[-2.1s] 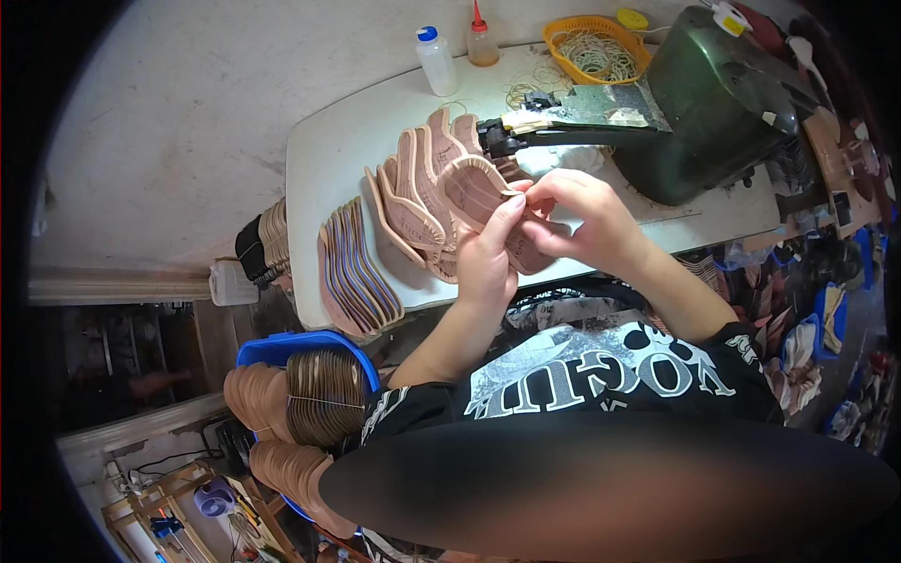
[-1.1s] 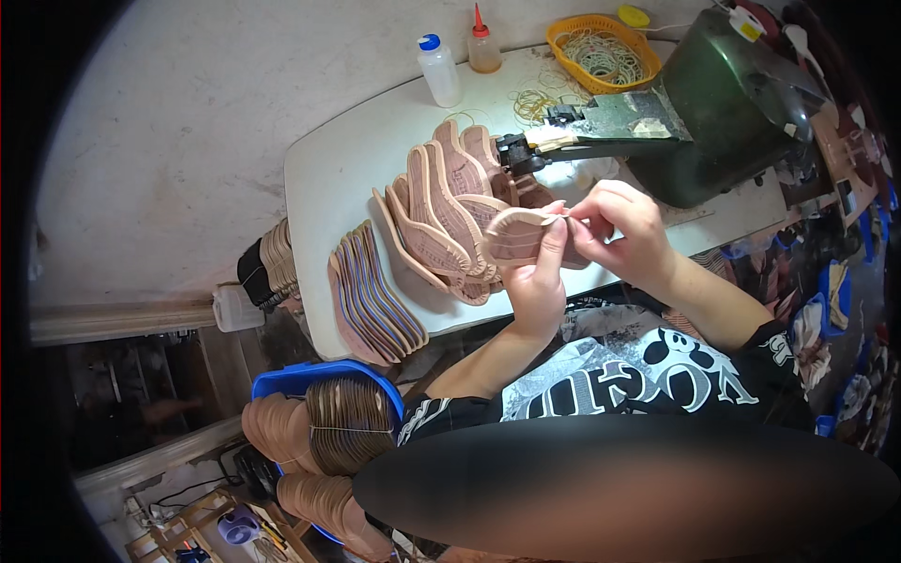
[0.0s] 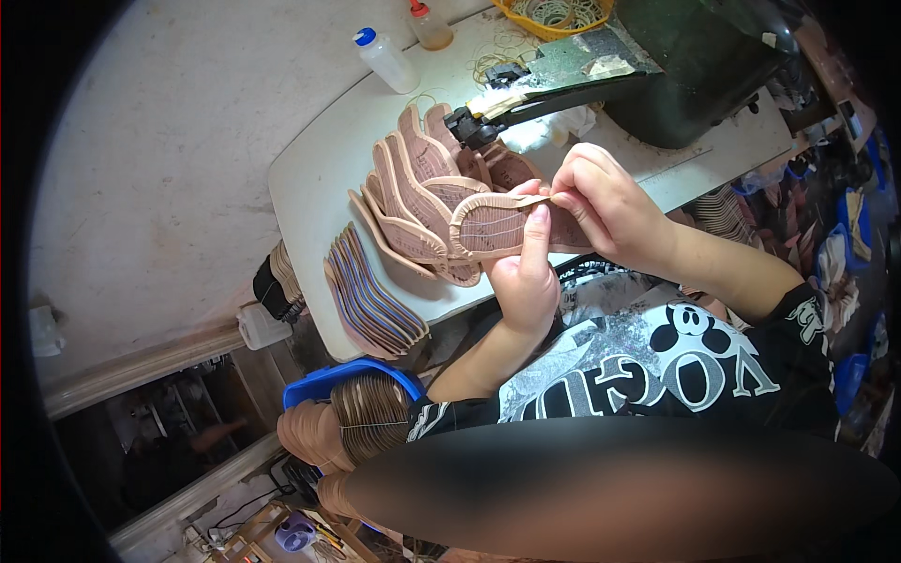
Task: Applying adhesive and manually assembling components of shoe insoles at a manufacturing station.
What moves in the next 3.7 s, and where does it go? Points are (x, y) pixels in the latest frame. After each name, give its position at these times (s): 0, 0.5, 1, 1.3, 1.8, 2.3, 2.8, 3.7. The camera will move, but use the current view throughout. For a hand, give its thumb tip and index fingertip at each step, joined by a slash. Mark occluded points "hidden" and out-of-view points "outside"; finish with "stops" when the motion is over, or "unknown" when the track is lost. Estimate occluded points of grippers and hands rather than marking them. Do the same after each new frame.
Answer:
pink-brown insole with tan folded edging: (524, 228) (529, 235) (558, 251) (549, 239) (556, 244) (535, 230) (552, 223) (530, 247)
left hand: (537, 213)/(527, 189) (508, 227)/(530, 182) (507, 223)/(542, 202) (544, 210)/(530, 189) (539, 206)/(533, 198) (504, 209)/(509, 197) (544, 190)/(549, 173) (530, 228)/(487, 177)
right hand: (561, 202)/(566, 192) (568, 230)/(580, 219) (565, 229)/(561, 231) (563, 220)/(562, 206) (566, 229)/(581, 219) (578, 228)/(570, 210) (587, 212)/(592, 196) (570, 221)/(577, 216)

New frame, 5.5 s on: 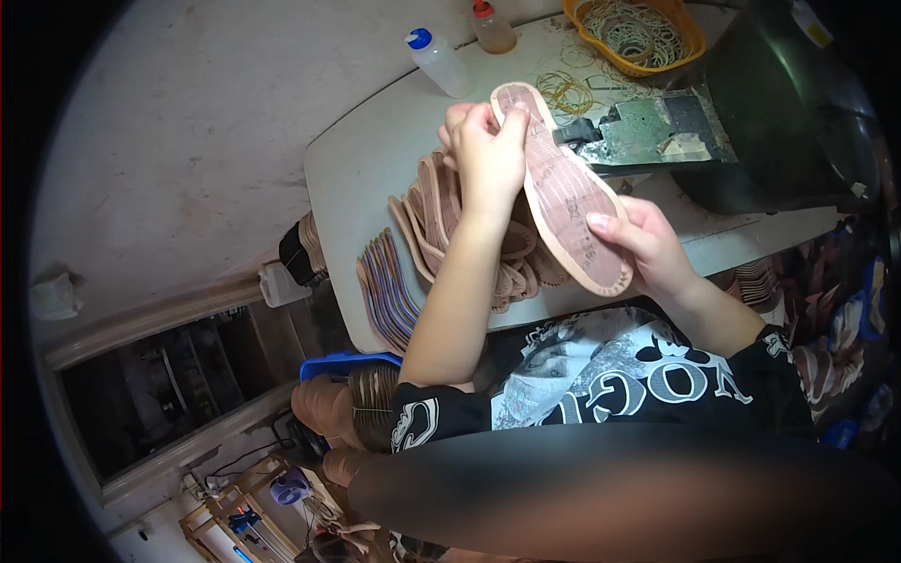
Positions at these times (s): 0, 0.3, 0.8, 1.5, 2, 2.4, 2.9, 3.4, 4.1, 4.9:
pink-brown insole with tan folded edging: (560, 190) (518, 214) (576, 318) (563, 362) (562, 365) (554, 361) (557, 357) (569, 374) (566, 377) (552, 363)
left hand: (524, 112)/(504, 126) (477, 142)/(485, 143) (516, 308)/(588, 255) (620, 378)/(604, 329) (606, 379)/(577, 322) (596, 374)/(559, 327) (611, 383)/(609, 356) (609, 394)/(588, 360) (599, 400)/(583, 373) (603, 401)/(592, 376)
right hand: (595, 217)/(570, 214) (549, 291)/(540, 276) (599, 291)/(598, 269) (642, 362)/(621, 299) (642, 365)/(614, 313) (639, 364)/(609, 316) (617, 369)/(596, 329) (609, 382)/(586, 333) (594, 383)/(574, 323) (595, 385)/(571, 356)

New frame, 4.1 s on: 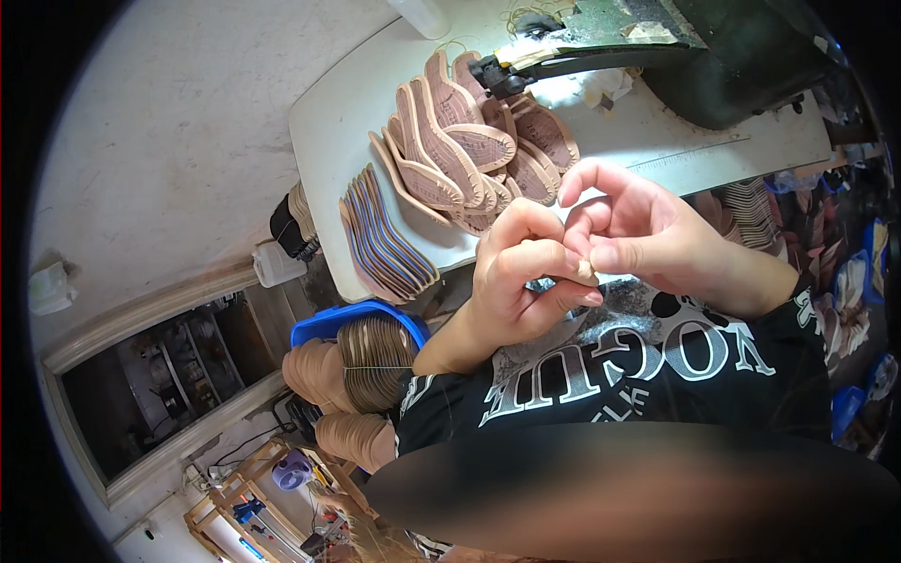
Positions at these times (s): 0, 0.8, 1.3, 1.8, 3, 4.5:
pink-brown insole with tan folded edging: (560, 267) (542, 254) (551, 233) (566, 220) (561, 199) (473, 189)
white glue bottle with blue cap: (421, 14) (421, 14) (421, 14) (421, 14) (421, 14) (358, 50)
left hand: (604, 301)/(580, 258) (609, 305)/(591, 264) (600, 249)/(564, 204) (605, 226)/(566, 192) (581, 218)/(564, 185) (445, 163)/(429, 136)
right hand: (595, 264)/(562, 204) (596, 271)/(565, 249) (609, 219)/(596, 170) (605, 210)/(598, 164) (600, 207)/(600, 162) (406, 52)/(358, 17)

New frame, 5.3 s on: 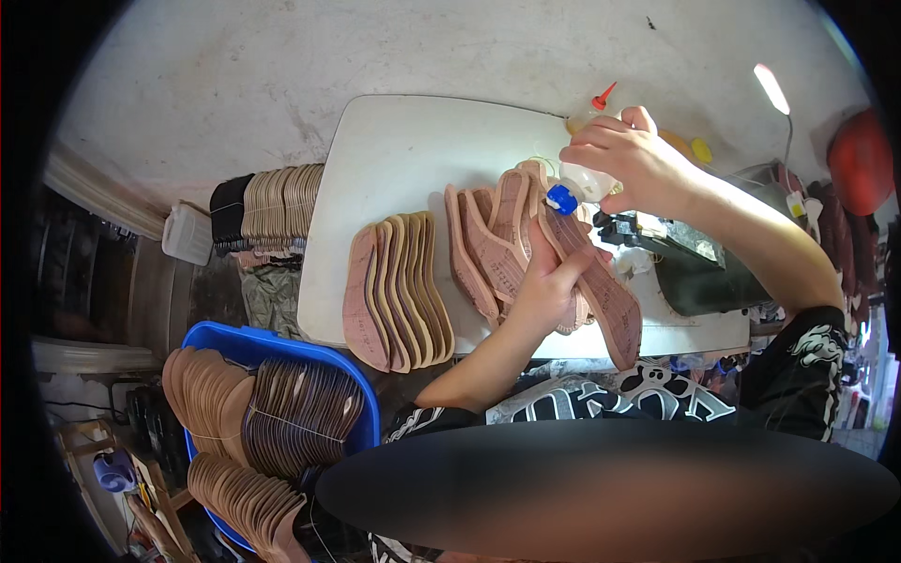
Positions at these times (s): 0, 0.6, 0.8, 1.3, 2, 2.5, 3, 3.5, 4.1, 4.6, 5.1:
pink-brown insole with tan folded edging: (591, 281) (591, 278) (596, 277) (574, 271) (569, 275) (621, 313) (629, 316) (614, 306) (620, 272) (631, 268) (622, 264)
white glue bottle with blue cap: (584, 183) (584, 179) (589, 173) (578, 124) (559, 110) stops
left hand: (586, 249)/(571, 216) (584, 245)/(568, 209) (587, 241)/(571, 206) (561, 232)/(566, 217) (555, 236)/(552, 211) (614, 270)/(605, 226) (625, 284)/(614, 232) (577, 243)/(602, 232) (605, 227)/(607, 193) (654, 303)/(673, 236) (635, 305)/(661, 247)
right hand: (613, 204)/(572, 161) (611, 202)/(573, 156) (610, 199)/(576, 153) (577, 132)/(566, 93) (567, 161)/(564, 102) (645, 272)/(623, 236) (659, 290)/(649, 259) (646, 321)/(639, 299) (637, 331)/(634, 307) (702, 265)/(686, 267) (680, 268)/(665, 275)

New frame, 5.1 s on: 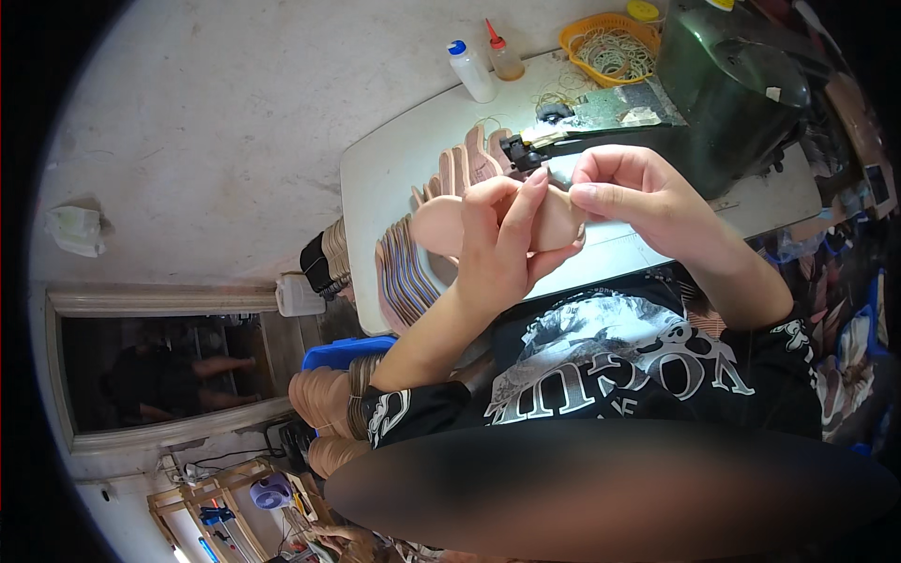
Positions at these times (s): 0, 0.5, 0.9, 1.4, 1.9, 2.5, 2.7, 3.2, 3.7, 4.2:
pink-brown insole with tan folded edging: (500, 222) (509, 218) (528, 231) (521, 232) (528, 239) (536, 225) (532, 221) (518, 215) (536, 226) (534, 228)
left hand: (580, 247)/(548, 176) (567, 251)/(563, 210) (516, 244)/(544, 208) (494, 194)/(527, 184) (520, 197)/(541, 214) (546, 219)/(544, 215) (540, 217)/(539, 206) (507, 187)/(547, 190) (541, 223)/(553, 212) (531, 211)/(549, 223)
right hand: (579, 190)/(577, 204) (568, 199)/(561, 209) (564, 206)/(556, 199) (553, 188)/(562, 179) (545, 195)/(560, 202) (570, 208)/(568, 203) (571, 216)/(564, 205) (563, 190)/(548, 176) (558, 213)/(549, 202) (550, 207)/(553, 192)

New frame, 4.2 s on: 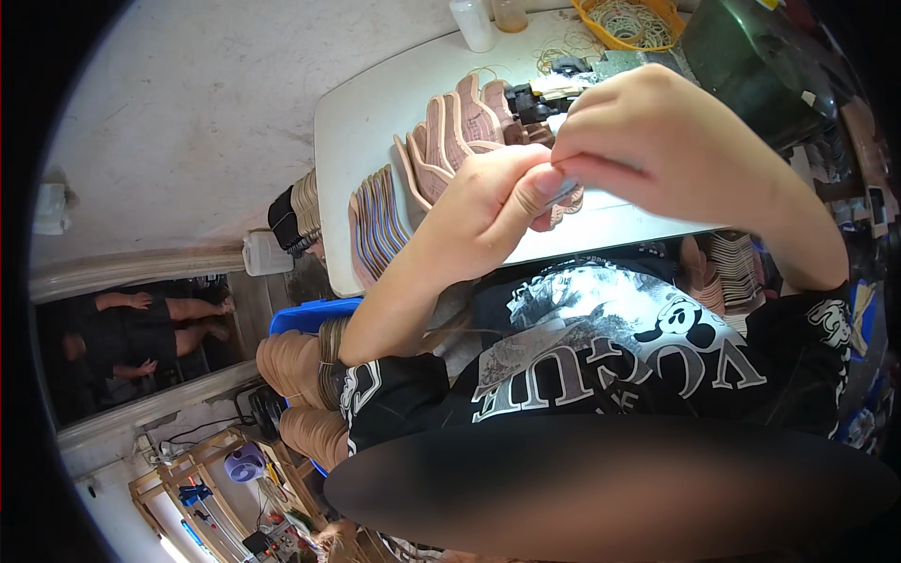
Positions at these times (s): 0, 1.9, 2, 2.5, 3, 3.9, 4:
pink-brown insole with tan folded edging: (555, 194) (533, 231) (530, 232) (524, 229) (513, 216) (509, 90) (509, 88)
left hand: (557, 173)/(569, 189) (572, 263)/(582, 211) (571, 268)/(583, 214) (574, 306)/(568, 207) (589, 306)/(564, 182) (518, 82)/(503, 83) (519, 80)/(503, 82)
right hand: (579, 171)/(584, 154) (611, 256)/(596, 232) (614, 266)/(595, 237) (598, 261)/(582, 238) (578, 227)/(591, 204) (547, 99)/(523, 117) (546, 99)/(521, 117)

